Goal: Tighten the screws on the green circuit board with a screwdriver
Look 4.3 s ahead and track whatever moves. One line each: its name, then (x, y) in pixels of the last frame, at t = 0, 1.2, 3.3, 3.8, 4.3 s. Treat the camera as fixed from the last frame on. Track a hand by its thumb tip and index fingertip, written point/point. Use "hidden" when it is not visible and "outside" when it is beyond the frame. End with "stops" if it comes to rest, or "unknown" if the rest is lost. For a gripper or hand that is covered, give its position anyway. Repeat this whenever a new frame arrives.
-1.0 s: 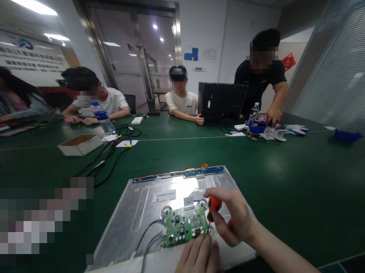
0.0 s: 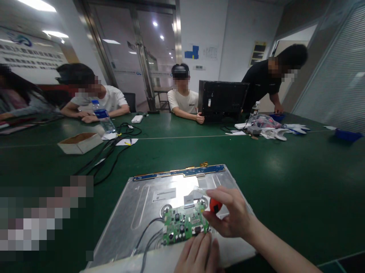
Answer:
right hand: (209, 212)/(205, 196) (212, 210)/(207, 198) (217, 209)/(207, 194) (217, 210)/(207, 190) (215, 213)/(205, 194)

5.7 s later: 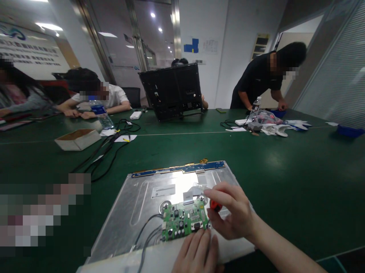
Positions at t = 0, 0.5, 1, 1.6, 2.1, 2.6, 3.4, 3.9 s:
red-handled screwdriver: (214, 206) (213, 207) (211, 205) (213, 205) (215, 201) (211, 198) (209, 198) (212, 196)
right hand: (214, 209)/(204, 196) (210, 208)/(201, 196) (217, 208)/(202, 195) (210, 211)/(199, 194) (212, 208)/(210, 190) (208, 202)/(204, 191) (192, 207)/(207, 198) (198, 205)/(208, 194)

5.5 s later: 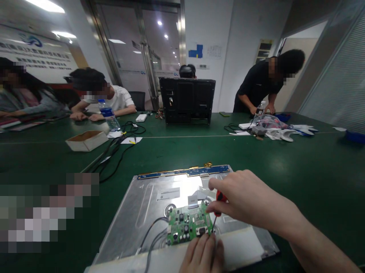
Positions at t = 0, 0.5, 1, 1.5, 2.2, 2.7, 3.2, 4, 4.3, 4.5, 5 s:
red-handled screwdriver: (220, 200) (218, 203) (214, 208) (217, 205) (216, 207) (218, 207) (217, 206) (221, 206) (222, 210) (220, 209) (220, 214)
right hand: (208, 207)/(215, 197) (207, 214)/(214, 203) (205, 217)/(211, 206) (208, 213)/(215, 205) (210, 212)/(212, 205) (218, 210)/(215, 205) (217, 211)/(213, 205) (211, 212)/(219, 205) (214, 222)/(219, 205) (220, 214)/(217, 206) (219, 216)/(217, 211)

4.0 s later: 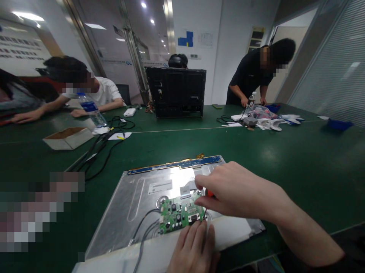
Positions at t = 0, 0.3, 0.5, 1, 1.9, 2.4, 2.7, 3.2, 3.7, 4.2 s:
left hand: (213, 247)/(213, 228) (213, 246)/(213, 229) (214, 246)/(213, 229) (215, 247)/(213, 229) (217, 248)/(217, 231) (197, 220)/(202, 217) (198, 218)/(206, 216) stops
right hand: (200, 201)/(207, 194) (203, 210)/(208, 193) (208, 202)/(206, 195) (208, 204)/(205, 199) (204, 197)/(205, 192) (208, 201)/(204, 194) (200, 202)/(208, 191) (194, 200)/(208, 194) (197, 205)/(206, 199) (200, 202)/(204, 194)

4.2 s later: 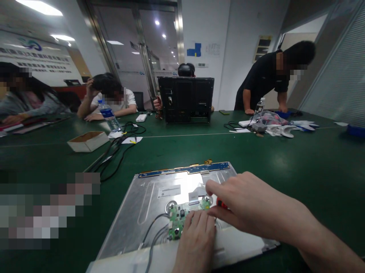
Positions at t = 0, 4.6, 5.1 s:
red-handled screwdriver: (221, 205) hidden (226, 211)

